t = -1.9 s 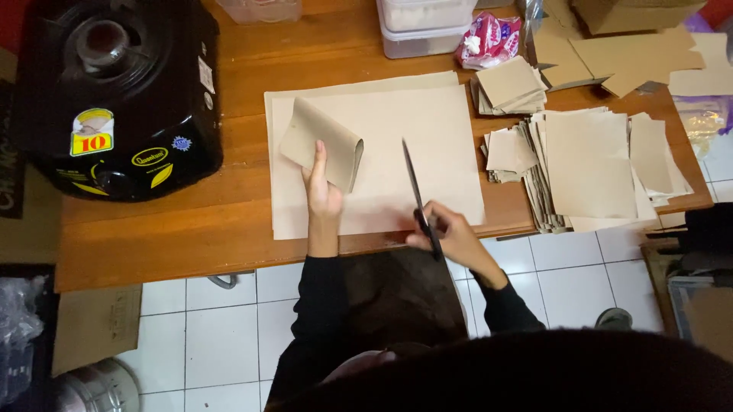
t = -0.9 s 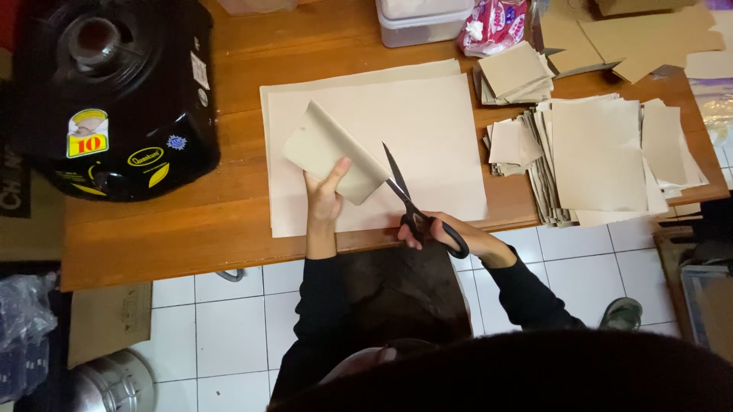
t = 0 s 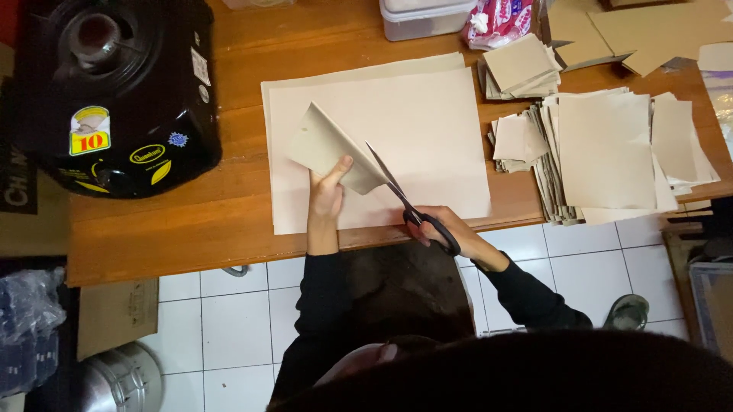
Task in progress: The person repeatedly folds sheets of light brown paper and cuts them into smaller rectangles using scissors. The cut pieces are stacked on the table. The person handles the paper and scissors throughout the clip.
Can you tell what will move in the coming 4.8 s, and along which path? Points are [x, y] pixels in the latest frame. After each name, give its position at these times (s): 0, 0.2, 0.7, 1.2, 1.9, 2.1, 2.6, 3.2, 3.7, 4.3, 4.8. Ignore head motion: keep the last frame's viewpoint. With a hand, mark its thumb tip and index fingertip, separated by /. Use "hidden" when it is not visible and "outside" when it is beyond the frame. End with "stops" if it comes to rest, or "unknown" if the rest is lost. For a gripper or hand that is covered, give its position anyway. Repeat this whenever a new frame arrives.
black-handled scissors: [405, 203] [403, 202] [404, 209] [399, 204] [398, 194] [398, 193] [399, 192] [406, 196] [398, 200] [388, 195] [406, 198]
folded bunch of light brown paper: [336, 150] [336, 151] [345, 156] [344, 156] [354, 160] [353, 160] [357, 161] [370, 170] [380, 198] [372, 192] [369, 189]
left hand: [349, 155]/[327, 131] [350, 156]/[327, 131] [360, 166]/[340, 140] [358, 164]/[337, 136] [370, 177]/[354, 147] [368, 173]/[351, 145] [374, 176]/[360, 148] [344, 178]/[320, 115] [363, 181]/[357, 177] [362, 177]/[357, 175] [345, 167]/[338, 169]
right hand: [415, 222]/[417, 239] [409, 225]/[422, 241] [410, 223]/[420, 242] [400, 218]/[415, 240] [392, 210]/[411, 231] [392, 212]/[415, 229] [392, 206]/[413, 223] [406, 222]/[427, 221] [403, 224]/[432, 226] [391, 216]/[424, 224] [408, 225]/[420, 221]

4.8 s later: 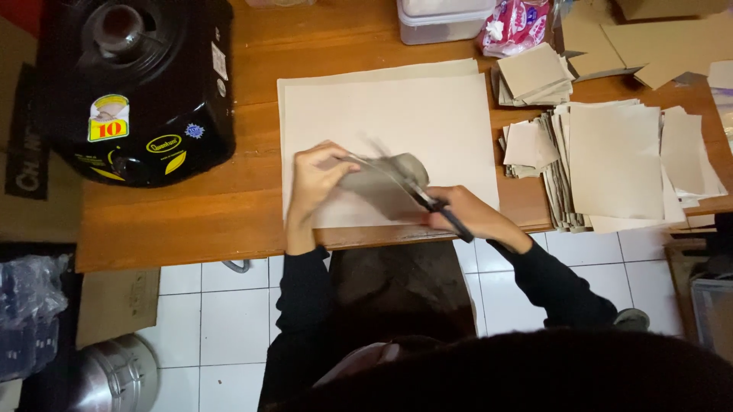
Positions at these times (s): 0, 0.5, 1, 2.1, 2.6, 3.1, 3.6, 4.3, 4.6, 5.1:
black-handled scissors: [421, 196] [455, 158] stops
folded bunch of light brown paper: [384, 187] [375, 186] [378, 183] [377, 151] [382, 141] [386, 141] [408, 130] [392, 182] stops
bunch of light brown paper rectangles: hidden hidden hidden [390, 125] [389, 133] [388, 142] [388, 151] stops
left hand: [361, 164]/[354, 166] [345, 167]/[338, 170] [358, 160]/[350, 161] [358, 168]/[335, 142] [368, 151]/[348, 125] [366, 157]/[356, 134] [367, 153]/[360, 128] [368, 188]/[367, 175] stops
right hand: [420, 224]/[431, 221] [466, 189]/[488, 170] [403, 196]/[405, 176] [392, 168]/[398, 166] [401, 150]/[408, 153] [409, 152]/[418, 145] [428, 139]/[430, 136] [413, 191]/[424, 177] [409, 194]/[416, 183] [408, 195]/[413, 183]

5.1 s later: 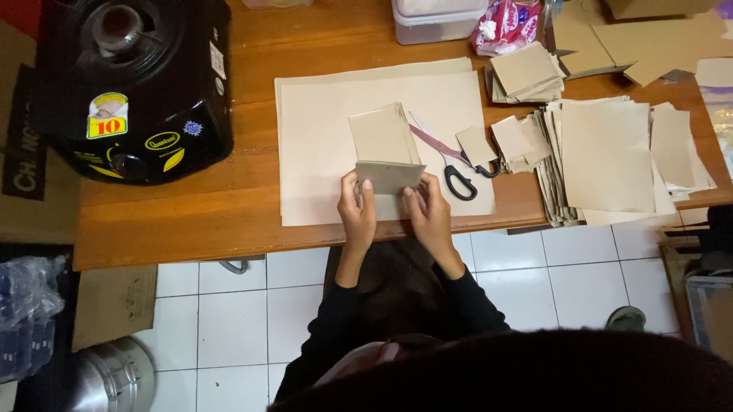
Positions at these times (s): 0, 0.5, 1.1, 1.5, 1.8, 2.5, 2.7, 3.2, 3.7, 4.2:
folded bunch of light brown paper: [388, 179] [389, 179] [388, 208] [388, 216] [388, 214] [394, 195] [395, 201] [396, 194] stops
left hand: [366, 181]/[368, 170] [365, 184]/[365, 177] [359, 214]/[371, 219] [359, 227]/[373, 222] [356, 224]/[373, 219] [366, 199]/[372, 202] [370, 218]/[380, 221] [375, 208]/[370, 205] [371, 212]/[385, 197] [383, 209]/[386, 198]
right hand: [405, 188]/[410, 176] [410, 185]/[410, 178] [415, 215]/[406, 210] [415, 223]/[407, 218] [416, 232]/[409, 225] [425, 197]/[420, 200] [423, 218]/[418, 217] [417, 199]/[425, 182] [418, 202]/[418, 189] [417, 199]/[417, 189]

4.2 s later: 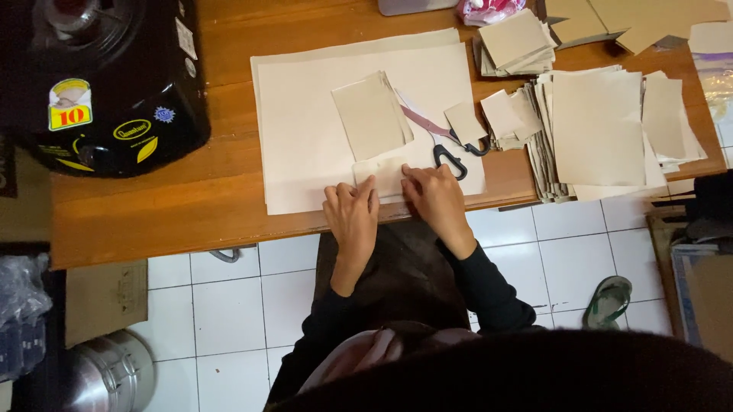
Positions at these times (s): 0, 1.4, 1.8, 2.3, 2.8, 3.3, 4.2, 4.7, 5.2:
folded bunch of light brown paper: [380, 179] [383, 180] [382, 178] [381, 178] [382, 203] [409, 168] [380, 172] [452, 157] [478, 130]
small light brown paper square: [465, 122] [465, 122] [465, 122] [465, 122] [465, 122] [465, 122] [464, 120] [489, 124] [551, 104]
left hand: [371, 195]/[373, 183] [377, 198]/[374, 184] [385, 194]/[374, 186] [374, 194]/[372, 193] [388, 203]/[386, 184] [418, 157]/[402, 136] [390, 164]/[375, 145] [461, 149]/[442, 132] [491, 120]/[464, 109]
right hand: [405, 183]/[405, 172] [397, 202]/[395, 190] [403, 191]/[399, 183] [404, 183]/[400, 182] [418, 183]/[430, 166] [453, 174]/[480, 155] [467, 142]/[484, 136] [509, 138]/[505, 137] [550, 116]/[552, 103]

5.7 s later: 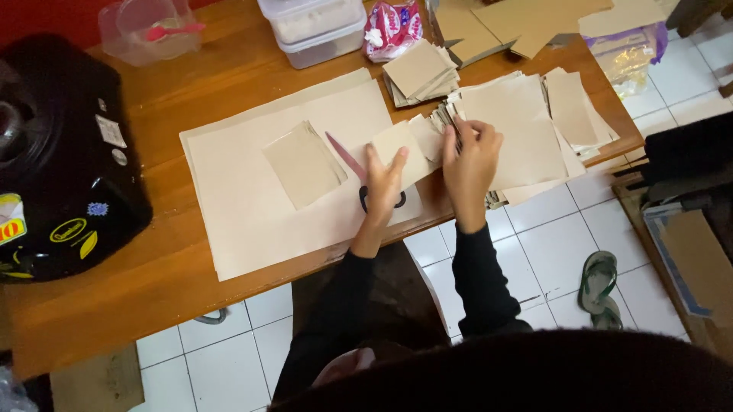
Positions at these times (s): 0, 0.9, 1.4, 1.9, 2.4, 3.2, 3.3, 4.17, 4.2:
black-handled scissors: [361, 173] [327, 213] [305, 253] [308, 237] [311, 226] [303, 223] [304, 223] [298, 211] [298, 211]
folded bunch of light brown paper: [400, 156] [250, 190] [241, 192] [260, 195] [264, 190] [270, 195] [268, 196] [285, 201] [284, 200]
small light brown paper square: [454, 128] [416, 137] stops
left hand: [407, 140]/[370, 137] [238, 182]/[251, 171] [234, 189]/[242, 174] [269, 191]/[256, 173] [270, 188]/[261, 174] [279, 194]/[268, 177] [278, 193]/[267, 175] [299, 201]/[289, 183] [299, 200]/[289, 183]
right hand: [448, 129]/[455, 121] [330, 250]/[337, 235] [329, 275]/[332, 292] [328, 247]/[319, 270] [326, 248]/[337, 261] [309, 241]/[328, 259] [308, 245]/[331, 261] [302, 232]/[324, 255] [302, 232]/[325, 256]

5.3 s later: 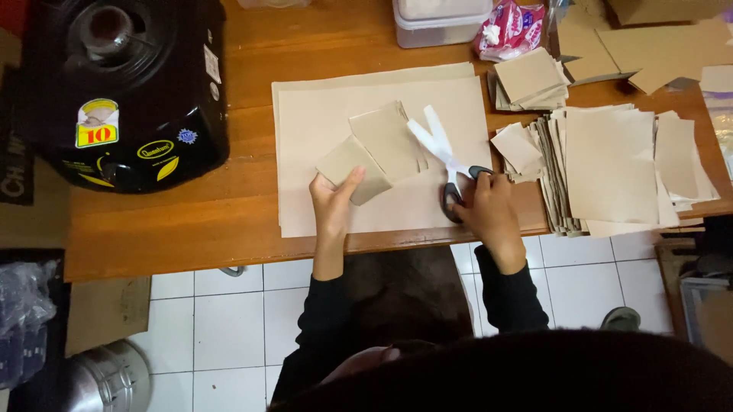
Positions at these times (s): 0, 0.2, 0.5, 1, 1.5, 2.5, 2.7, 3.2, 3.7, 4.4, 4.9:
folded bunch of light brown paper: [354, 169] [358, 171] [380, 172] [387, 174] [398, 174] [404, 174] [406, 176] [406, 178] [438, 171] [394, 185] [399, 195]
light brown paper rectangle: hidden hidden hidden hidden hidden hidden [363, 169] [366, 173] [327, 179] [321, 188] [321, 188]
left hand: [367, 166]/[350, 153] [373, 168]/[355, 154] [399, 173]/[379, 165] [375, 169]/[374, 161] [385, 172]/[379, 160] [378, 169]/[381, 161] [385, 167]/[378, 156] [387, 168]/[384, 158] [324, 172]/[309, 163] [387, 190]/[374, 167] [390, 197]/[381, 176]
right hand: [453, 209]/[479, 183] [465, 193]/[481, 178] [398, 190]/[410, 165] [404, 177]/[415, 164] [413, 173]/[426, 167] [421, 176]/[430, 175] [410, 178]/[421, 178] [410, 182]/[420, 181] [437, 173]/[448, 173] [397, 193]/[408, 180] [403, 200]/[412, 185]

